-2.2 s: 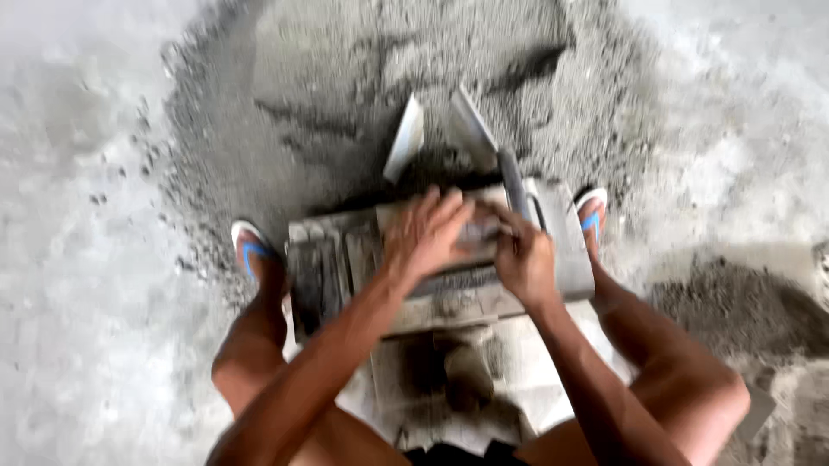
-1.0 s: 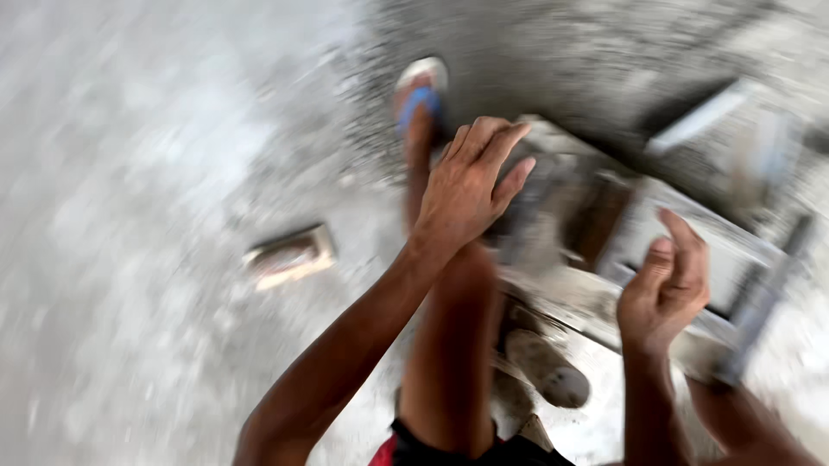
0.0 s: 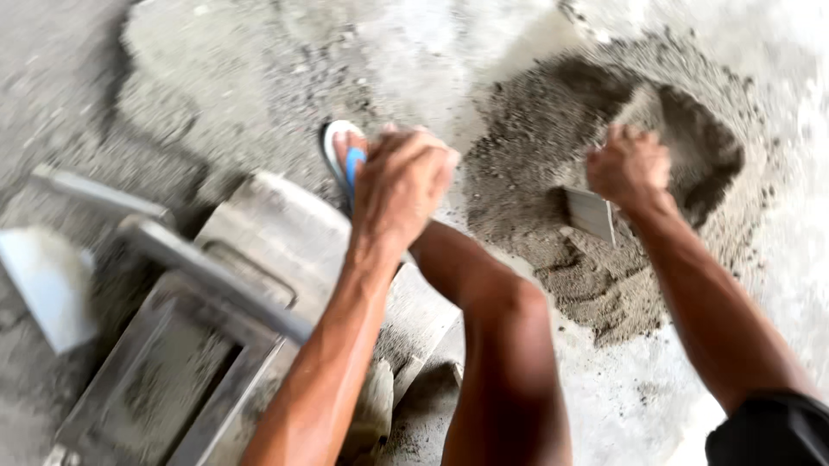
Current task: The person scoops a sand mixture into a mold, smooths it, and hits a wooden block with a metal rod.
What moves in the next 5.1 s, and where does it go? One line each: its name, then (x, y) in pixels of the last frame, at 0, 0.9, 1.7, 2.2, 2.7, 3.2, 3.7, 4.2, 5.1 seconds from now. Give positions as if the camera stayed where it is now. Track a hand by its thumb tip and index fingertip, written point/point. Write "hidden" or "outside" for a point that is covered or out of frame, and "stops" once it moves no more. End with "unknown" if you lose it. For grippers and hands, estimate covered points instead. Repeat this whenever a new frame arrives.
flat metal scoop: (589, 214) (573, 264) (401, 239) (253, 311) (136, 456) (190, 359) (179, 265) (227, 319) (100, 408)
left hand: (437, 145)/(433, 149) (635, 186)/(618, 194) (163, 330)/(153, 297) (92, 448)/(58, 429) outside (95, 442)/(58, 414) (74, 453)/(47, 416) (81, 448)/(56, 417) outside
right hand: (587, 154)/(609, 146) (565, 255)/(557, 258) (412, 274)/(425, 270) (261, 336)/(297, 304) (150, 445)/(133, 382) (169, 345)/(192, 237) (201, 248)/(230, 212) (246, 311)/(252, 291) (152, 405)/(158, 386)

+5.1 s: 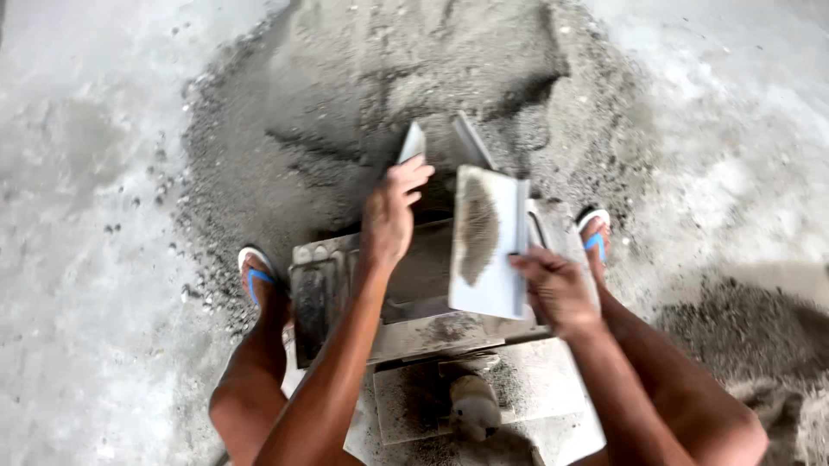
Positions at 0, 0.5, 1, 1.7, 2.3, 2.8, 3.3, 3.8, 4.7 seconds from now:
flat metal scoop: (490, 242) outside (759, 402) stops
dark press block with handle: (315, 311) (315, 311) (315, 311) (313, 315) (437, 268) (446, 271) (444, 266) (431, 268) (448, 274)
metal rod: (523, 237) (523, 237) (523, 237) (523, 237) (519, 248) (520, 245) (539, 278) (470, 293) (485, 325)
left hand: (385, 176)/(422, 154) outside (687, 298)/(686, 291) (323, 295)/(294, 310) (468, 289)/(449, 259) (476, 286)/(457, 259) (488, 286)/(456, 250) (439, 310)/(412, 250) (439, 318)/(415, 255)
right hand: (503, 263)/(504, 257) outside (718, 314)/(715, 314) (424, 294)/(412, 277) (546, 267)/(547, 273) (549, 268)/(547, 268) (535, 265)/(534, 224) (438, 281)/(457, 314) (463, 291)/(477, 306)

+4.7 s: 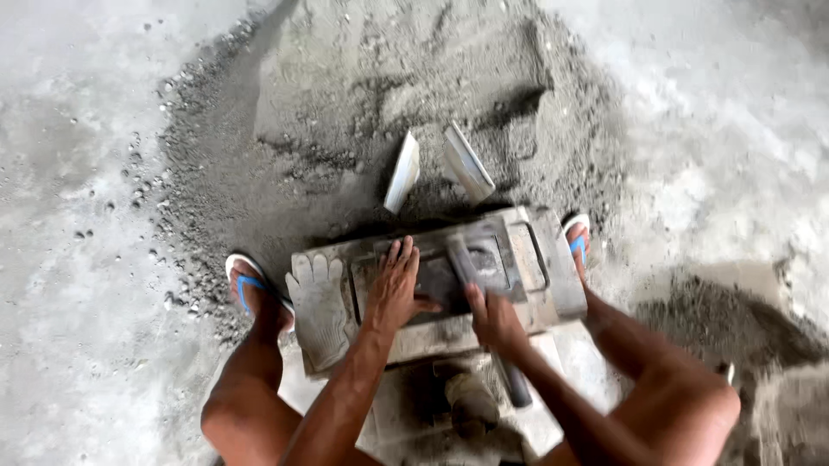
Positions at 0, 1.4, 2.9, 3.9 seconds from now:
dark press block with handle: (447, 272) (450, 277) outside (493, 428)
metal rod: (488, 320) (546, 250) (548, 265) (548, 265)
rectangular metal mold with handles: (449, 272) (450, 278) (479, 421) (484, 406)
left hand: (441, 314)/(416, 254) (362, 271)/(350, 280) (398, 384)/(401, 403) (516, 463)/(495, 412)
right hand: (468, 288)/(478, 302) (522, 245)/(533, 239) (559, 371)/(549, 390) (553, 451)/(562, 402)

